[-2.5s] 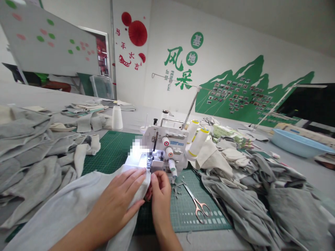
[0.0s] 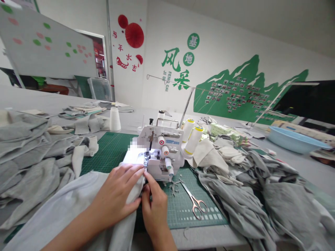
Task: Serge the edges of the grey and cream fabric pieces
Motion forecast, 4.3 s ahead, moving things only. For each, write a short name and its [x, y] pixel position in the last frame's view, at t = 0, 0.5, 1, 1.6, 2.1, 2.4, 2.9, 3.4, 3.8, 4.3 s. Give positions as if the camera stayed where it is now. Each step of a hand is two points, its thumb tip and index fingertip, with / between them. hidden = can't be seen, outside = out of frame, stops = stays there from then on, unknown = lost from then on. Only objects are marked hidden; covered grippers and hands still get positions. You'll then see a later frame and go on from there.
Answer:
light grey fabric piece: [81, 206] [80, 206] [79, 206] [80, 206] [83, 203] [84, 203] [87, 206] [89, 204] [92, 201] [95, 198]
left hand: [136, 192]/[147, 172] [135, 191]/[147, 170] [135, 191]/[146, 170] [135, 191]/[146, 170] [136, 189]/[145, 171] [138, 186]/[145, 169] [135, 206]/[139, 182] [138, 205]/[140, 178] [134, 196]/[141, 173] [135, 188]/[142, 167]
right hand: [149, 189]/[144, 172] [148, 190]/[143, 172] [148, 190]/[144, 172] [149, 190]/[145, 170] [148, 189]/[145, 169] [146, 186]/[141, 184] [139, 192]/[138, 199] [138, 194]/[137, 201] [135, 195]/[135, 205] [134, 196]/[135, 206]

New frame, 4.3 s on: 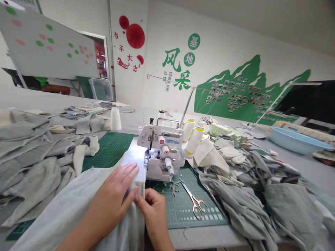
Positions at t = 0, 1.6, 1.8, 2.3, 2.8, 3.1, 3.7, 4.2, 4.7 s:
light grey fabric piece: [95, 197] [108, 195] [106, 198] [109, 198] [109, 199] [108, 199] [109, 199] [108, 200] [107, 198]
left hand: [136, 187]/[142, 166] [116, 199]/[112, 176] [96, 218]/[90, 211] [87, 188]/[88, 186] [86, 189]/[85, 189] [87, 189]/[86, 188] [90, 190]/[88, 190] [86, 207]/[87, 203] [93, 184]/[91, 189]
right hand: [134, 195]/[135, 205] [131, 202]/[132, 209] [132, 202]/[134, 210] [127, 214]/[129, 220] [124, 218]/[125, 223] [127, 210]/[126, 224] [136, 206]/[131, 224] [133, 205]/[132, 224] [129, 205]/[132, 225]

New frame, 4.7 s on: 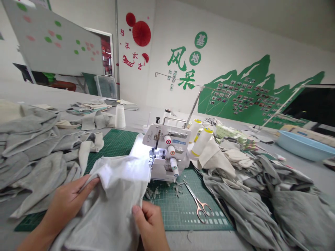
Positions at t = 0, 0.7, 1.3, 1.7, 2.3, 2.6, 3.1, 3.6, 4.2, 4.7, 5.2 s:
light grey fabric piece: [111, 195] [112, 195] [112, 193] [113, 191] [116, 184] [115, 183] [115, 182] [106, 179] [107, 178] [108, 177] [110, 176]
left hand: [98, 180]/[96, 185] [91, 181]/[93, 182] [90, 179]/[91, 179] [91, 178]/[91, 180] [90, 182]/[94, 177] [95, 178]/[95, 176] [94, 176]/[95, 174] [134, 200]/[143, 181] [149, 198]/[152, 175] [152, 195]/[154, 173] [148, 202]/[153, 179]
right hand: [133, 205]/[136, 224] [138, 203]/[142, 222] [139, 202]/[141, 221] [138, 202]/[135, 221] [138, 200]/[131, 216] [136, 202]/[132, 219] [136, 202]/[132, 220] [138, 201]/[131, 222] [135, 208]/[127, 233] [141, 208]/[128, 233] [142, 203]/[135, 223]

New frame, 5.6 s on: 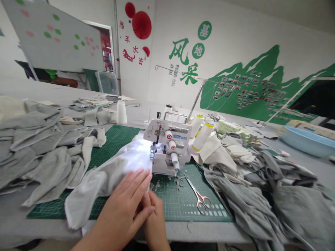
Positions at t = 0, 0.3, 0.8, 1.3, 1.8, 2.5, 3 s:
light grey fabric piece: [113, 172] [113, 172] [112, 172] [112, 170] [112, 166] [111, 165] [111, 164]
left hand: [148, 204]/[153, 178] [148, 199]/[153, 175] [144, 198]/[151, 177] [136, 192]/[149, 181] [135, 180]/[149, 174] [137, 177]/[148, 168] [138, 179]/[150, 168]
right hand: [143, 191]/[138, 207] [145, 188]/[139, 203] [145, 188]/[140, 199] [145, 184]/[140, 195] [149, 181]/[143, 189] [147, 183]/[148, 168] [147, 184]/[150, 166]

